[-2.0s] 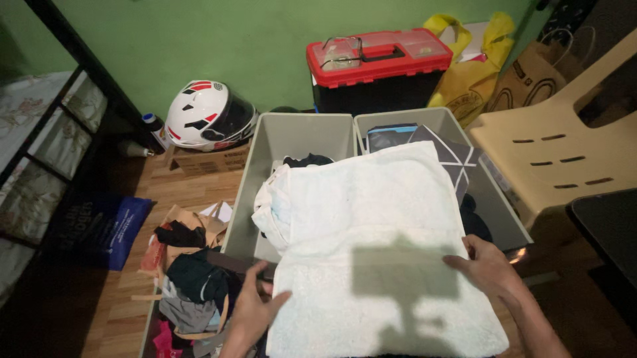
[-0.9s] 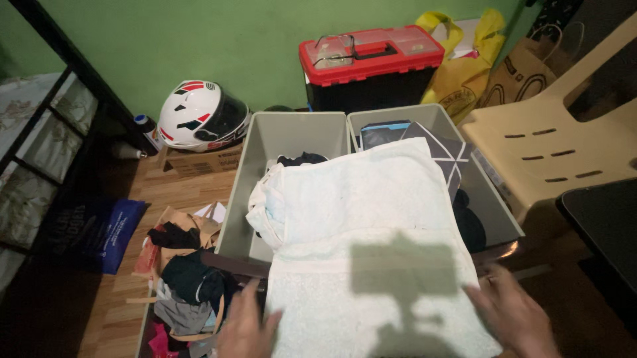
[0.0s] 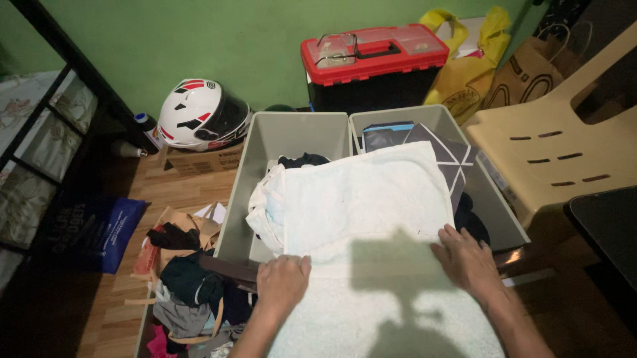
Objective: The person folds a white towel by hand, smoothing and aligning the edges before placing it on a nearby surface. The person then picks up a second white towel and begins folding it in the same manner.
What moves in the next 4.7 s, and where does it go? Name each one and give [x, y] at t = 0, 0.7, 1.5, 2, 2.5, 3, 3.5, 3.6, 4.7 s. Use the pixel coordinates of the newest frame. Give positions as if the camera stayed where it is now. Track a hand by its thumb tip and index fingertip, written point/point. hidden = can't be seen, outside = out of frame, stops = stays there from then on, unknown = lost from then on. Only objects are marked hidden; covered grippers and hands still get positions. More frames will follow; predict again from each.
white towel: [374, 257] [366, 247] [372, 242] [376, 274] [381, 296] [381, 293] [381, 293] [381, 293] [373, 216]
left hand: [306, 257]/[297, 269] [303, 194]/[278, 180] [288, 170]/[286, 161] [272, 266]/[272, 260] [275, 348]/[289, 333] [366, 254]/[364, 228] [350, 283]/[325, 249] [317, 257]/[299, 241] [295, 177]/[292, 165]
right hand: [434, 247]/[440, 237] [420, 162]/[438, 153] [452, 141]/[451, 136] [525, 253]/[518, 253] [498, 339]/[491, 332] [401, 249]/[398, 229] [398, 268]/[410, 234] [425, 245]/[436, 239] [433, 161]/[443, 158]

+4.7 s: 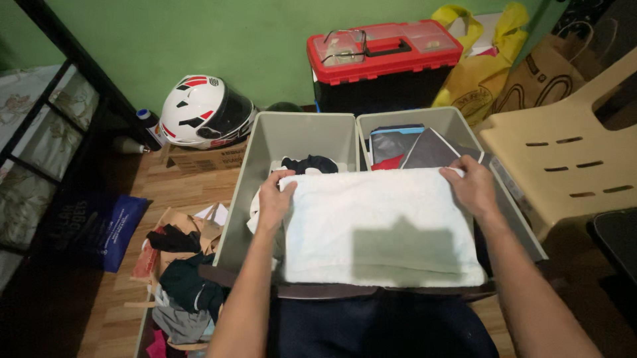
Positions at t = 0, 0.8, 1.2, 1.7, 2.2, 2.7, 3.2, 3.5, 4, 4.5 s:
left hand: [296, 184]/[293, 172] [348, 210]/[334, 188] [414, 257]/[403, 222] [401, 302]/[391, 259] [385, 314]/[383, 278] [292, 183]/[285, 192] [289, 179]/[289, 192] [288, 180]/[287, 192] [293, 182]/[288, 185] [289, 177]/[285, 173]
right hand: [441, 170]/[452, 167] [433, 195]/[469, 179] [406, 225]/[418, 198] [360, 221]/[362, 195] [311, 218]/[309, 194] [337, 211]/[350, 183] [337, 211]/[349, 182] [346, 206]/[360, 178] [434, 182]/[447, 162] [451, 175]/[456, 172]

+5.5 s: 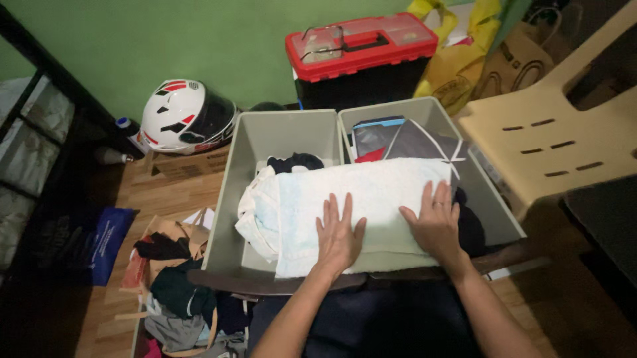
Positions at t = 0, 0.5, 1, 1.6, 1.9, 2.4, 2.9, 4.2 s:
white towel: [364, 218] [364, 218] [366, 216] [365, 218] [360, 219] [353, 217] [380, 226] [371, 220]
left hand: [364, 223]/[347, 195] [401, 276]/[387, 237] [401, 275]/[396, 243] [416, 252]/[407, 206] [404, 239]/[405, 210] [398, 222]/[401, 204] [426, 281]/[434, 257] [390, 307]/[404, 295]
right hand: [402, 210]/[432, 184] [394, 244]/[395, 220] [430, 228]/[444, 220] [430, 193]/[418, 193] [431, 191]/[456, 166] [408, 216]/[400, 198] [462, 224]/[453, 214] [394, 152]/[395, 156]

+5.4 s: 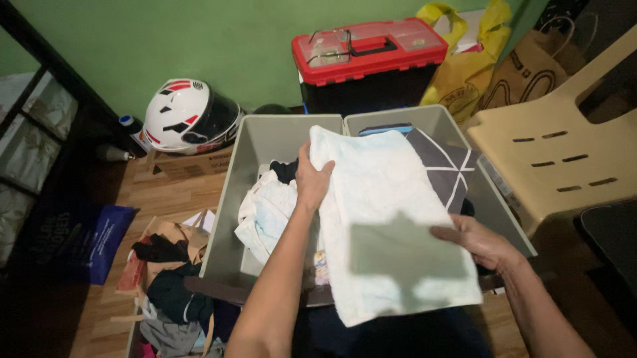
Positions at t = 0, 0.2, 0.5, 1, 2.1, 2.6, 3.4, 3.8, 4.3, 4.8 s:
white towel: [390, 225] [393, 226] [390, 227] [389, 231] [389, 231] [384, 234] [380, 219] [380, 212] [385, 224] [390, 247]
left hand: [333, 168]/[308, 145] [346, 189]/[329, 158] [412, 266]/[403, 227] [346, 306]/[382, 279] [332, 227]/[355, 208] [338, 174]/[316, 160] [331, 152]/[329, 142] [334, 146]/[328, 135] [337, 173]/[334, 158] [353, 263]/[361, 250]
right hand: [430, 232]/[425, 227] [429, 244]/[431, 230] [432, 254]/[430, 237] [466, 239]/[457, 215] [385, 198]/[385, 176] [387, 161]/[399, 143] [401, 136]/[397, 123] [407, 135]/[399, 122] [420, 168]/[415, 153] [451, 261]/[432, 243]

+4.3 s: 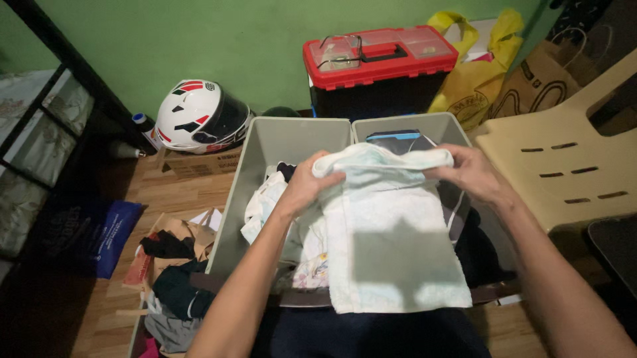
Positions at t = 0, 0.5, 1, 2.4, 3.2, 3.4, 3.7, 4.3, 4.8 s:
white towel: [391, 229] [396, 253] [396, 261] [393, 264] [390, 255] stops
left hand: [345, 176]/[342, 162] [358, 266]/[367, 254] [337, 313]/[361, 301] [325, 207]/[324, 232] [326, 209]/[323, 224] [331, 211]/[316, 211] [373, 235]/[368, 203] [385, 252]/[353, 221] [380, 259]/[348, 227]
right hand: [428, 174]/[423, 160] [456, 269]/[437, 250] [467, 302]/[442, 280] [436, 198]/[451, 212] [434, 203]/[432, 214] [427, 206]/[442, 206] [378, 235]/[375, 203] [386, 207]/[393, 183] [362, 213]/[363, 192]

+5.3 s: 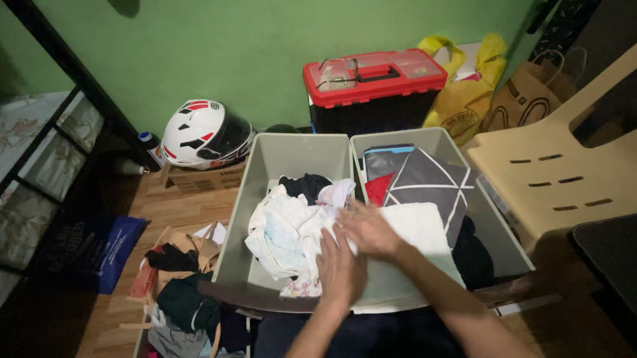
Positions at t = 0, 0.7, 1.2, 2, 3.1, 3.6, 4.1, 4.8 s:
white towel: [396, 257] [389, 253] [388, 249] [379, 222] [388, 239] stops
left hand: [363, 251]/[336, 227] [351, 269]/[342, 255] [351, 221]/[354, 213] [332, 260]/[340, 244] [343, 263]/[332, 253] [412, 274]/[396, 234] [416, 272]/[384, 229] [413, 291]/[413, 278]
right hand: [343, 232]/[337, 219] [343, 218]/[345, 195] [409, 237]/[407, 221] [426, 252]/[417, 240] [438, 257]/[441, 259] [432, 246]/[442, 245] [385, 224]/[381, 203] [345, 259]/[344, 252]

